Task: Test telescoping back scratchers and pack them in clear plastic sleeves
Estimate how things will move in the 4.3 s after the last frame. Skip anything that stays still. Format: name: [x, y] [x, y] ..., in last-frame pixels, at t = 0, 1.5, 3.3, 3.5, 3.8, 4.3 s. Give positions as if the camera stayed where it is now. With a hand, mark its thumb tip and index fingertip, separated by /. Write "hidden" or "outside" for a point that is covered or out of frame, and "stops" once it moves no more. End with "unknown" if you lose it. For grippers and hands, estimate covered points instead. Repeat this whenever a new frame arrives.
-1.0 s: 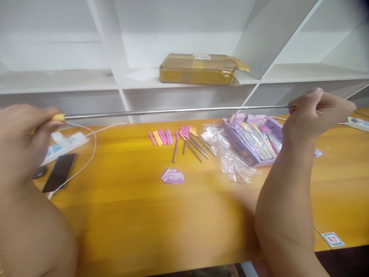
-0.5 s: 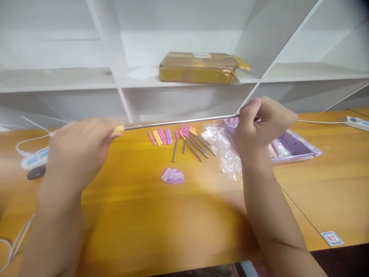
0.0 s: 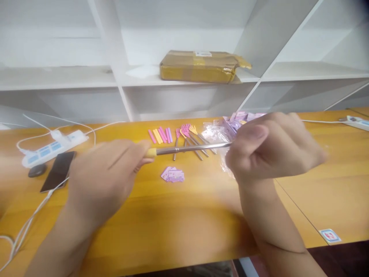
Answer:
yellow telescoping back scratcher: [187, 148] [160, 134] [187, 166] [189, 168] [191, 171] [191, 167]
clear plastic sleeve: hidden [225, 147] [203, 164] [186, 175] [173, 165] [185, 169]
left hand: [147, 158]/[151, 151] [153, 143]/[161, 137] [192, 187]/[193, 181] unknown

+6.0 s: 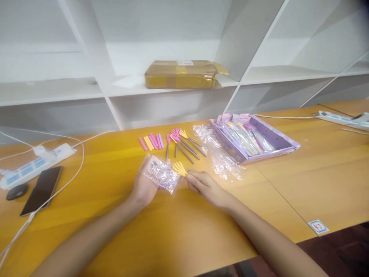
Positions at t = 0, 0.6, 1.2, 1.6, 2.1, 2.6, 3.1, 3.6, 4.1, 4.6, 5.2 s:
yellow telescoping back scratcher: [187, 176] [190, 175] [187, 180] [183, 181] [177, 170] [173, 176] [164, 166] [159, 168] [158, 173] [155, 172] [153, 167]
clear plastic sleeve: [161, 175] [137, 193] [160, 188] [169, 186] [143, 178] [136, 167] [125, 154] [130, 160] [143, 165] [147, 165] [146, 163]
left hand: [152, 155]/[160, 162] [158, 157]/[169, 165] [173, 175]/[176, 172] [177, 180]/[180, 177] [167, 165]/[167, 161] [172, 172]/[178, 173] [159, 158]/[164, 161] [166, 168]/[171, 169] [175, 178]/[179, 177] [177, 180]/[184, 181] [174, 175]/[177, 177]
right hand: [187, 176]/[194, 189] [190, 175]/[197, 185] [186, 179]/[179, 171] [184, 183]/[181, 162] [190, 172]/[188, 162] [186, 182]/[185, 163] [194, 175]/[193, 170] [194, 182]/[197, 178] [190, 192]/[189, 179] [186, 191]/[183, 180] [193, 198]/[184, 173]

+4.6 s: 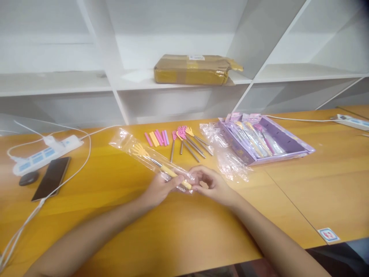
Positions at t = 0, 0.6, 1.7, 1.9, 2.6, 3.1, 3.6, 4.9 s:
yellow telescoping back scratcher: [161, 167] [159, 162] [179, 168] [180, 167] [185, 164] [184, 165] [188, 161] [184, 163]
clear plastic sleeve: [153, 160] [153, 158] [177, 163] [178, 161] [183, 159] [183, 161] [188, 154] [182, 157]
left hand: [184, 177]/[190, 177] [181, 172]/[183, 174] [186, 181]/[189, 175] [183, 178]/[188, 176] [186, 178]/[184, 195] [186, 183]/[187, 188] [192, 198]/[187, 193] [189, 186]/[192, 182]
right hand: [191, 187]/[189, 177] [199, 195]/[191, 170] [187, 196]/[190, 194] [186, 195]/[189, 192] [187, 193]/[191, 189] [187, 195]/[189, 191] [187, 191]/[190, 190] [191, 185]/[187, 199]

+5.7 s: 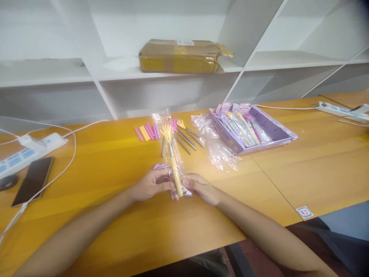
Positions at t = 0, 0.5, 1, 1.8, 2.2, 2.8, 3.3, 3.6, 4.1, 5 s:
yellow telescoping back scratcher: [173, 159] [170, 161] [173, 201] [153, 224] [156, 237] [157, 239] [156, 243] [157, 246] stops
clear plastic sleeve: [172, 154] [170, 157] [172, 197] [152, 220] [155, 235] [156, 237] [155, 238] stops
small purple label card: hidden hidden hidden hidden [163, 171] [169, 162] [170, 162] [168, 162] [154, 176] [159, 178]
left hand: [176, 186]/[181, 185] [174, 183]/[177, 175] [156, 189]/[153, 193] [143, 180]/[143, 175] [149, 191]/[150, 186] [147, 189]/[150, 184] [144, 182]/[147, 184] [144, 181]/[144, 177] [144, 184]/[151, 182] [142, 186]/[152, 180]
right hand: [183, 181]/[176, 197] [185, 175]/[181, 179] [166, 192]/[169, 191] [163, 188]/[168, 192] [167, 175]/[165, 167] [168, 164]/[170, 167] [171, 160]/[171, 167] [169, 162]/[170, 168] [161, 183]/[157, 174] [163, 176]/[165, 181]

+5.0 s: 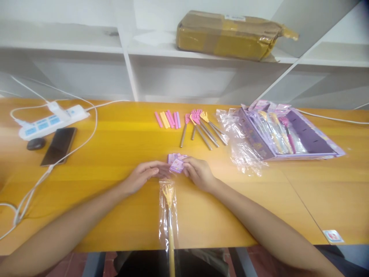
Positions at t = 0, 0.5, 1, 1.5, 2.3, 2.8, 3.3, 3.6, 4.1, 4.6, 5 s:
small purple label card: [178, 165] [175, 162] [173, 164] [172, 165] [171, 166] [168, 171] [166, 171] [166, 174] [165, 179] [166, 181] [170, 183]
left hand: [160, 170]/[169, 166] [159, 170]/[169, 166] [158, 168]/[170, 164] [152, 164]/[169, 163] [161, 170]/[171, 163] [163, 167]/[168, 159] [162, 165]/[167, 158] [163, 165]/[168, 158] [163, 165]/[167, 158] [163, 169]/[168, 160] [167, 174]/[168, 166]
right hand: [184, 164]/[183, 170] [181, 165]/[178, 165] [181, 167]/[174, 164] [181, 167]/[175, 163] [180, 168]/[173, 164] [178, 173]/[168, 166] [175, 173]/[170, 167] [175, 174]/[167, 170] [175, 178]/[167, 175] [173, 183]/[168, 162] [176, 172]/[176, 172]

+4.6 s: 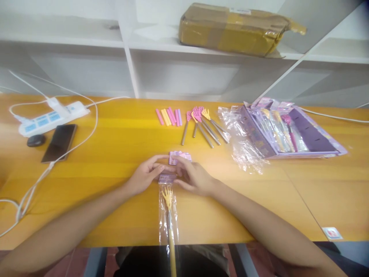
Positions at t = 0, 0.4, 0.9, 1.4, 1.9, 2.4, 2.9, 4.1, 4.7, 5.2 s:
yellow telescoping back scratcher: [170, 230] [171, 232] [169, 224] [164, 224] [159, 224] [156, 225] [155, 227] [174, 219] [176, 181] [276, 114]
clear plastic sleeve: [170, 225] [171, 226] [169, 220] [164, 220] [160, 220] [156, 222] [156, 223] [174, 215] [173, 174] [280, 106]
small purple label card: [167, 178] [171, 180] [170, 172] [169, 172] [170, 172] [170, 177] [172, 176] [180, 166] [158, 140] [303, 57]
left hand: [165, 166]/[169, 157] [168, 171]/[169, 164] [170, 174]/[170, 166] [171, 173]/[170, 169] [170, 175]/[171, 169] [169, 176]/[173, 175] [171, 177]/[171, 174] [174, 200]/[177, 166] [169, 178]/[173, 164] [165, 175]/[171, 158]
right hand: [175, 180]/[170, 159] [177, 169]/[177, 169] [175, 176]/[175, 175] [178, 176]/[174, 174] [179, 175]/[173, 175] [177, 183]/[174, 181] [175, 185]/[177, 183] [180, 169]/[180, 178] [174, 183]/[176, 184] [264, 122]/[269, 117]

